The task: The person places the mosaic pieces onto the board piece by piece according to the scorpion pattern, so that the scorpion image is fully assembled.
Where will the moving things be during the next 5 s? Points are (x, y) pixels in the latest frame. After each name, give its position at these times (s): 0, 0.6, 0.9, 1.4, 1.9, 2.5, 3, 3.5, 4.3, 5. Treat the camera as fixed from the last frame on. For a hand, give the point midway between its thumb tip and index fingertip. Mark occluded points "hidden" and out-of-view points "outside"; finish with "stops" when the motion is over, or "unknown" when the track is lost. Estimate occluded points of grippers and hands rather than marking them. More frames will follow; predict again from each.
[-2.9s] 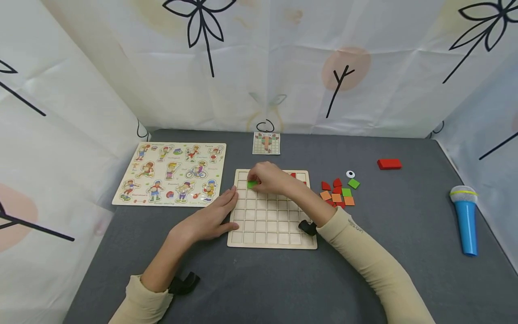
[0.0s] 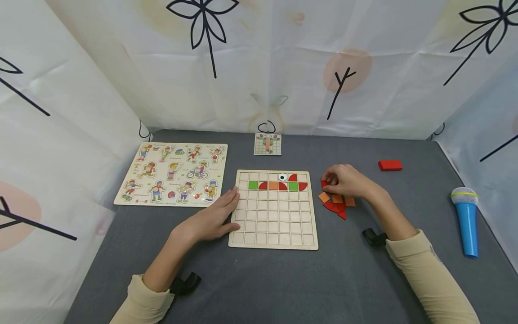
red quarter-circle tile: (325, 184) (303, 179) (275, 176) (256, 175) stops
right hand: (323, 187) (301, 182) (273, 180) (253, 178) (249, 178) (251, 175) (276, 178) (327, 182) (342, 185) (339, 185)

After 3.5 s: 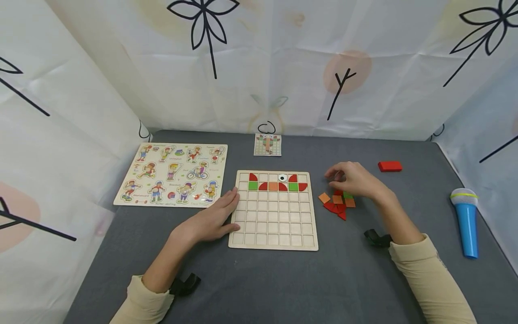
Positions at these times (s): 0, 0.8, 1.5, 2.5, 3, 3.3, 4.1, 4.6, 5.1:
red quarter-circle tile: (339, 183) (339, 183) (338, 182) (292, 181) (255, 181) (246, 182) stops
right hand: (327, 182) (342, 186) (339, 185) (294, 182) (255, 185) (244, 186) (239, 185) (240, 186) (249, 189)

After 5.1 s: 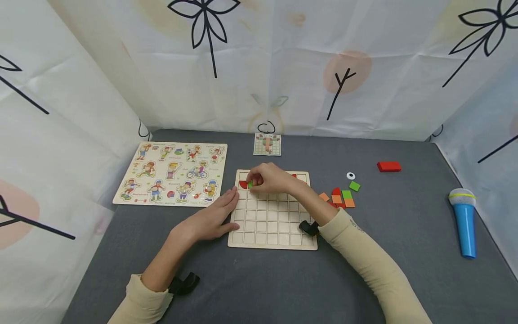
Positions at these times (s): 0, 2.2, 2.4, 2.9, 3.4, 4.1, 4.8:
green square tile: (346, 194) (347, 193) (347, 192) (321, 188) (284, 194) (264, 195) (262, 195)
right hand: (248, 188) (348, 195) (347, 194) (322, 191) (282, 196) (262, 197) (269, 196)

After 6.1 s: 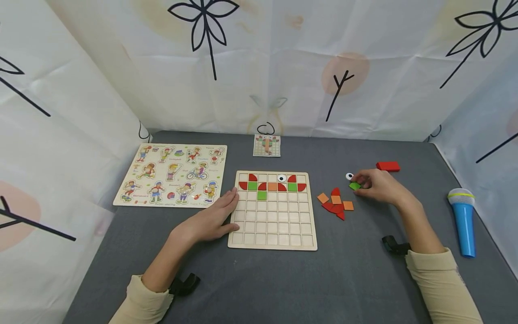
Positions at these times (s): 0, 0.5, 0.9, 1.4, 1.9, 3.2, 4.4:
green square tile: (355, 186) (338, 188) (307, 193) (285, 196) stops
round white eye tile: (350, 176) (350, 176) (350, 176) (350, 176) (350, 176) (350, 176) (310, 183)
right hand: (354, 189) (339, 190) (307, 195) (284, 198) (281, 199) (346, 178) (308, 187)

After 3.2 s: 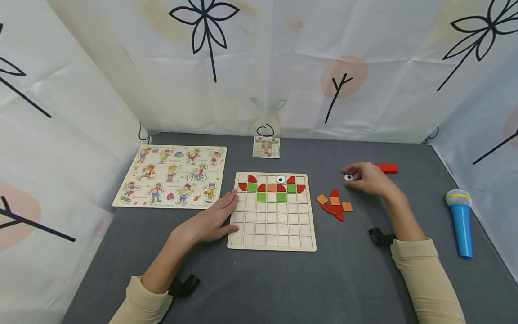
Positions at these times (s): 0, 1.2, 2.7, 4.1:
round white eye tile: (349, 177) (309, 184) (262, 178) (261, 180)
right hand: (345, 179) (307, 188) (261, 179) (258, 178)

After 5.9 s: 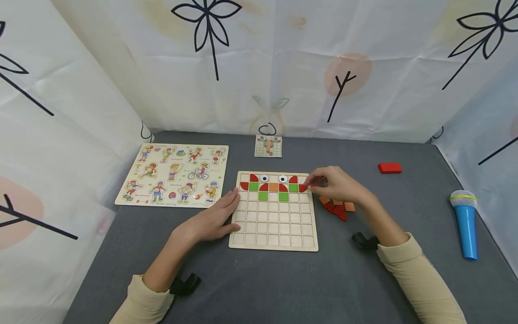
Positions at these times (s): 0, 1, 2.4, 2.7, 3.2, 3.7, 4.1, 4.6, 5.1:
red quarter-circle tile: hidden (339, 192) (288, 207) (285, 207) stops
right hand: (308, 189) (338, 195) (287, 210) (284, 210) (283, 207) (299, 201) (322, 209) (328, 211) (323, 207)

